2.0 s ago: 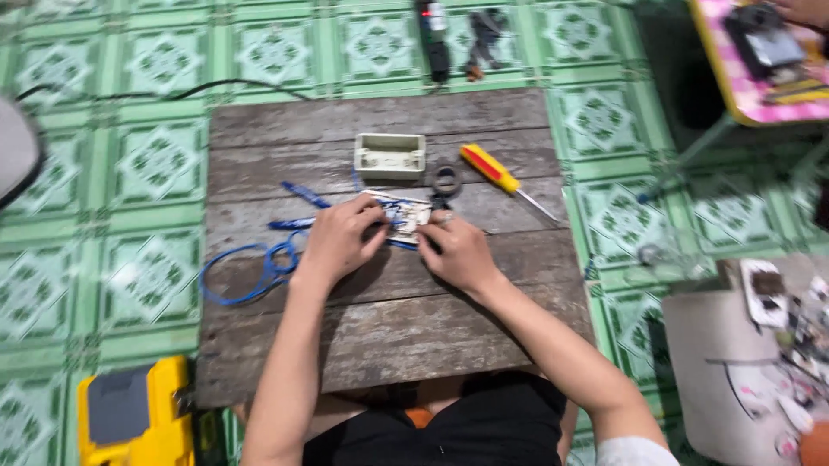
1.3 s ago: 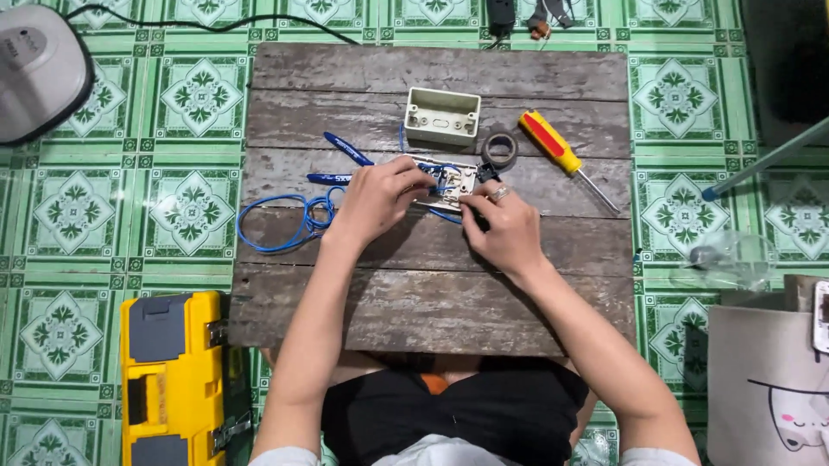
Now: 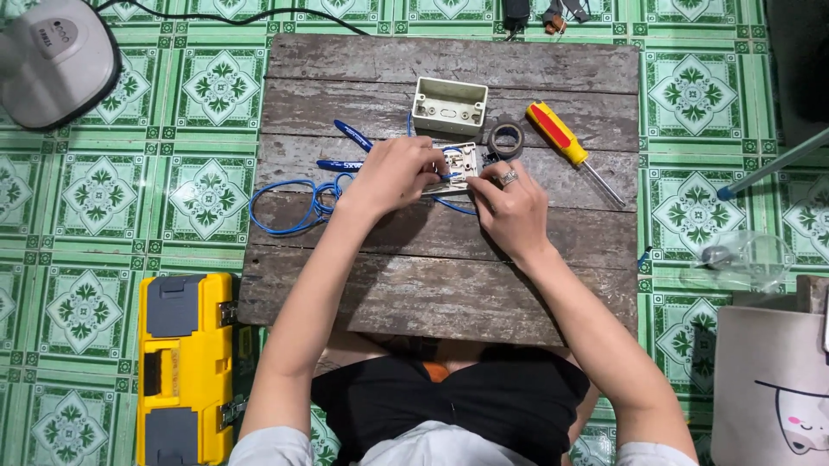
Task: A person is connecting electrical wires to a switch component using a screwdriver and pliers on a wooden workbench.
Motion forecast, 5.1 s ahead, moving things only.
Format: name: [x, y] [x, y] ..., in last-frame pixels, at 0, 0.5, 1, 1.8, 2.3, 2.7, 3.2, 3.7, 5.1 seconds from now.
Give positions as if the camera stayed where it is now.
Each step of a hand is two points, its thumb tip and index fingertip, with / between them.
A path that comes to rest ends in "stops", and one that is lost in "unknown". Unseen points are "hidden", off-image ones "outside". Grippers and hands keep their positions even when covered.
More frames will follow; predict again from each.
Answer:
right hand: [473, 181]/[470, 185] [476, 183]/[472, 182] [468, 182]/[469, 181] [460, 175]/[465, 176] [468, 178]/[472, 179] [462, 188]/[469, 188] [454, 185]/[461, 185] [457, 180]/[464, 184] [476, 184]/[464, 183]

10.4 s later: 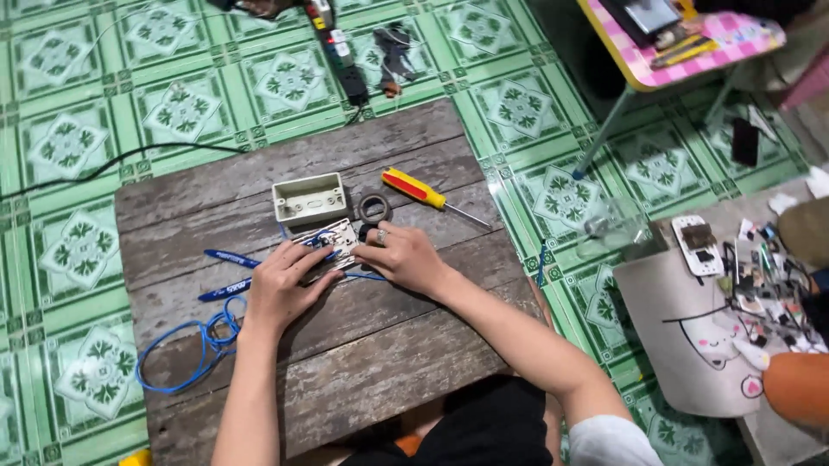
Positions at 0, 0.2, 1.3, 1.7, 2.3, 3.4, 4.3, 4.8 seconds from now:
right hand: [353, 255]/[358, 252] [353, 255]/[356, 252] [350, 253]/[342, 242] [352, 250]/[346, 251] stops

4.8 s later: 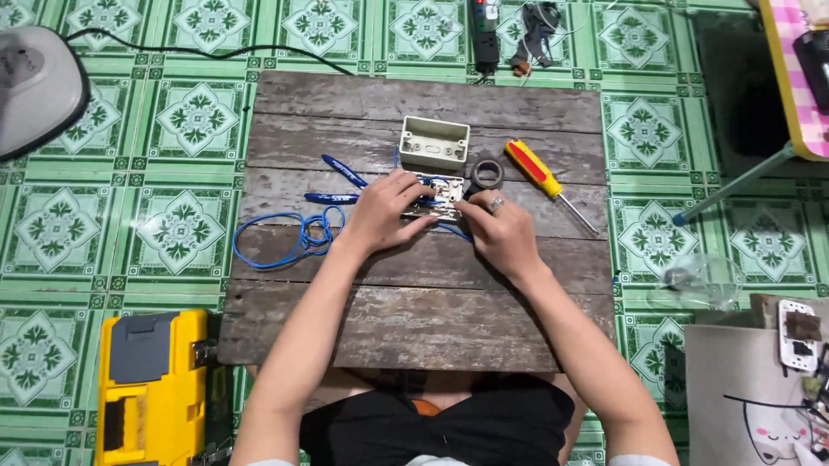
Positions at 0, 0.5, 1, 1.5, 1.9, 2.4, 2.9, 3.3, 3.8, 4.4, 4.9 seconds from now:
white switch plate with blue wires: [438, 197] [438, 195] [435, 196] [425, 200] [418, 204] [417, 206] [417, 207] [415, 207] [411, 201] stops
small black plastic switch part: [473, 192] [473, 192] [473, 192] [473, 192] [475, 209] [484, 211] [486, 207] [493, 210] [499, 197] [495, 191] [473, 202]
left hand: [437, 216]/[432, 194] [435, 215]/[431, 198] [436, 213]/[430, 198] [428, 211]/[430, 182] [415, 218]/[422, 181] [413, 219]/[421, 182] [414, 221]/[420, 179] [423, 227]/[418, 171] [445, 228]/[447, 224] [462, 222]/[473, 214] [449, 208]/[463, 201]
right hand: [468, 206]/[459, 209] [467, 204]/[464, 206] [483, 195]/[474, 192] [495, 214]/[495, 207] [489, 213]/[489, 204] [498, 213]/[492, 205] [476, 220]/[498, 201] [483, 223]/[492, 197] [491, 215]/[497, 177] [482, 204]/[502, 171] [466, 214]/[477, 188]

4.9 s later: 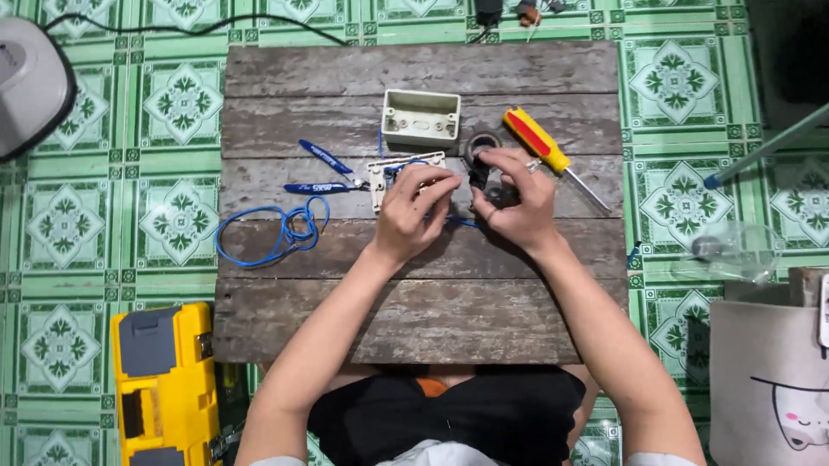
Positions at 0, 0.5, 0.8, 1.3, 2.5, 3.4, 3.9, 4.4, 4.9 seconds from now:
green-handled screwdriver: [500, 194] [506, 187] [536, 170] [503, 199] [517, 200] [519, 194] [526, 203] [523, 191] [517, 211]
small black plastic switch part: [479, 172] [473, 170] [512, 145] [474, 179] [491, 186] [486, 181] [499, 192] [500, 183] [456, 169]
left hand: [448, 183]/[463, 175] [448, 179]/[456, 180] [463, 194]/[469, 177] [460, 183]/[458, 172] [472, 188]/[480, 183] [473, 185]/[479, 182] [477, 190]/[478, 183] [492, 202]/[486, 182] [458, 176]/[443, 166]
right hand: [472, 187]/[482, 158] [470, 184]/[479, 148] [504, 158]/[519, 119] [470, 192]/[481, 154] [477, 197]/[490, 158] [481, 192]/[493, 157] [482, 200]/[495, 167] [481, 193]/[501, 152] [493, 218]/[500, 196]

